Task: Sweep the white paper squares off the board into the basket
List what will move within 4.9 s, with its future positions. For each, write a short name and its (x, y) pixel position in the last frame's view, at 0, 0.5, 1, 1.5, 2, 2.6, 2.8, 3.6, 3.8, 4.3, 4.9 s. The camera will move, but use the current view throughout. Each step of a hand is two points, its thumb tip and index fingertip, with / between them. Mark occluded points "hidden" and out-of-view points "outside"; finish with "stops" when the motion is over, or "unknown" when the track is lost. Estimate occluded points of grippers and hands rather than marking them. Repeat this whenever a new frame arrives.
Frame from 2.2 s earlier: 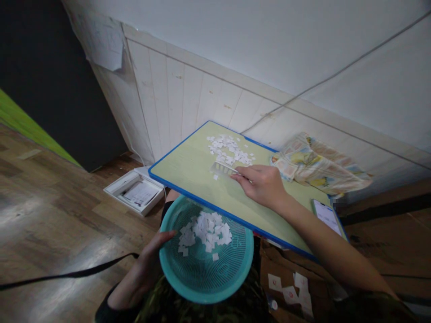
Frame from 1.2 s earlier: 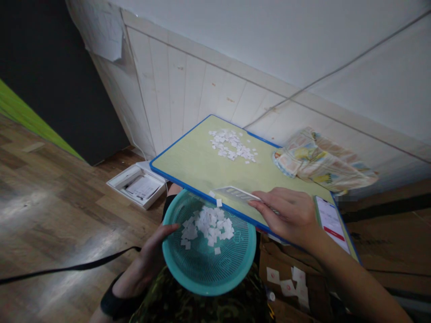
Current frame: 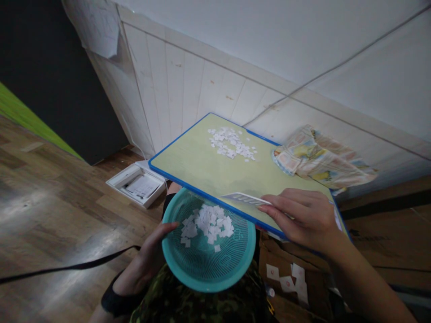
white slotted plastic scraper: (248, 199) (270, 172) (271, 168) (258, 157) (250, 150) (246, 169) (241, 174) (253, 168) (256, 171) (265, 170) (261, 163)
pile of white paper squares: (231, 144) (231, 144) (231, 144) (231, 138) (226, 137) (229, 133) stops
right hand: (267, 210)/(262, 203) (278, 167)/(279, 164) (279, 160)/(278, 158) (263, 149)/(264, 148) (262, 141)/(259, 135) (232, 149)/(228, 149) (228, 157)/(223, 154) (236, 150)/(238, 149) (240, 154)/(237, 149) (248, 159)/(245, 154) (245, 153)/(246, 150)

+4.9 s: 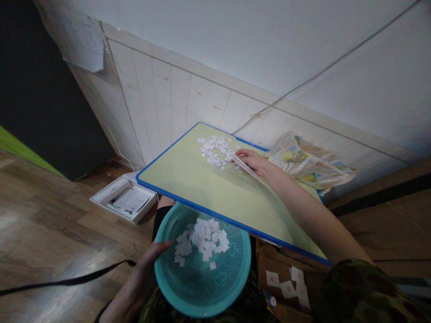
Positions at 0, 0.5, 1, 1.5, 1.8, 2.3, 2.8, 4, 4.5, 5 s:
white slotted plastic scraper: (251, 170) (254, 174) (251, 176) (247, 173) (248, 178) (239, 188) (231, 184) (236, 181) (240, 178) (260, 172)
right hand: (235, 162)/(235, 158) (239, 165)/(237, 161) (238, 166)/(238, 162) (235, 162)/(235, 163) (235, 165)/(235, 165) (225, 170)/(222, 166) (219, 166)/(219, 163) (227, 162)/(225, 160) (230, 157)/(232, 160) (239, 164)/(239, 167)

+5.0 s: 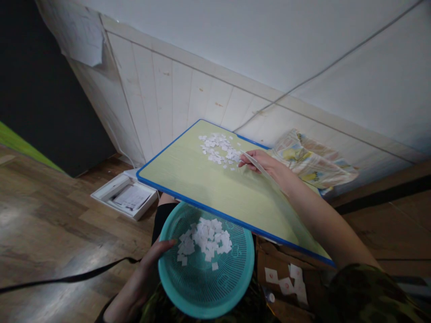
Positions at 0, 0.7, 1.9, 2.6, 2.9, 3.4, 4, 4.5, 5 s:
white slotted plastic scraper: (263, 170) (255, 169) hidden (246, 185) (243, 191) (243, 191) (247, 183) (248, 182) (244, 179)

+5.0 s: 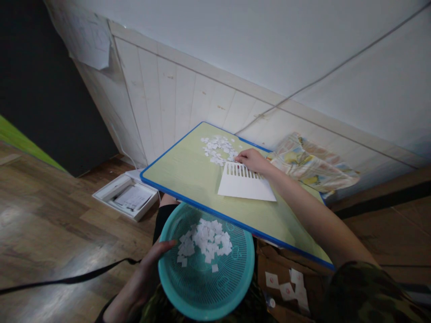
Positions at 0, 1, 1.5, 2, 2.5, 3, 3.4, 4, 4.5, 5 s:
white slotted plastic scraper: (245, 181) (242, 179) (240, 174) (255, 176) (251, 178) (252, 181) (249, 180) (241, 176) (221, 173) (230, 170)
right hand: (236, 159)/(238, 164) (232, 160)/(231, 156) (234, 157)/(233, 155) (241, 157)/(243, 158) (238, 160)/(238, 161) (236, 163)/(235, 163) (237, 162)/(234, 159) (223, 156)/(221, 155) (208, 156)/(207, 153) (214, 152)/(213, 151)

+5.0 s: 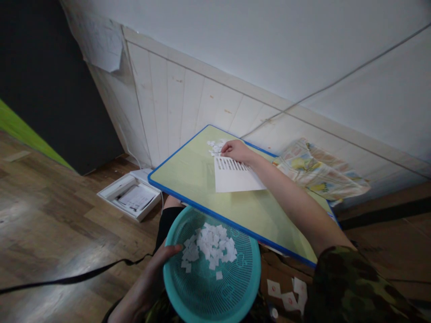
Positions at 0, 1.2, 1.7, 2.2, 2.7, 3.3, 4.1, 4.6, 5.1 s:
white slotted plastic scraper: (237, 175) (268, 170) (264, 175) (263, 173) (266, 186) (286, 190) (279, 187) (270, 188) (271, 191)
teal plastic basket: (212, 266) (212, 266) (212, 265) (212, 265) (216, 270) (218, 272) (236, 273) (225, 267) (225, 266)
pile of white paper squares: (216, 147) (216, 147) (216, 147) (216, 147) (216, 147) (216, 147) (234, 158) (239, 160) (242, 161)
left hand: (183, 243)/(191, 233) (186, 244)/(186, 233) (187, 245)/(188, 235) (188, 247)/(188, 235) (191, 252)/(194, 242) (193, 252)/(197, 244) (209, 248)/(213, 249) (198, 245)/(201, 246) (198, 244)/(200, 245)
right hand: (221, 156)/(221, 155) (249, 160)/(247, 158) (252, 163)/(248, 159) (254, 150)/(255, 156) (279, 161)/(282, 168) (302, 193)/(302, 182) (296, 192)/(292, 184) (289, 196)/(283, 188) (289, 197)/(284, 189)

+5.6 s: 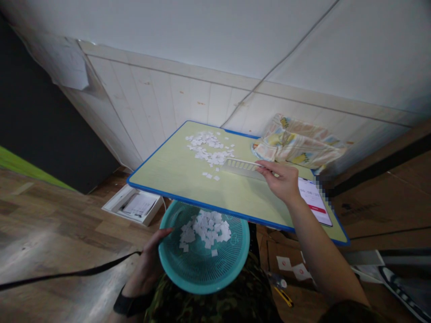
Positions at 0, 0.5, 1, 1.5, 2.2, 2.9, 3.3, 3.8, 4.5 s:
white slotted plastic scraper: (245, 169) (247, 169) (249, 164) (250, 164) (249, 164) (254, 161) (239, 163) (244, 163) (244, 165)
right hand: (261, 169)/(256, 164) (263, 170)/(259, 165) (267, 168)/(261, 163) (267, 169)/(263, 163) (266, 169)/(261, 163) (269, 165)/(267, 158) (255, 170)/(250, 163) (258, 168)/(254, 161) (258, 170)/(255, 163)

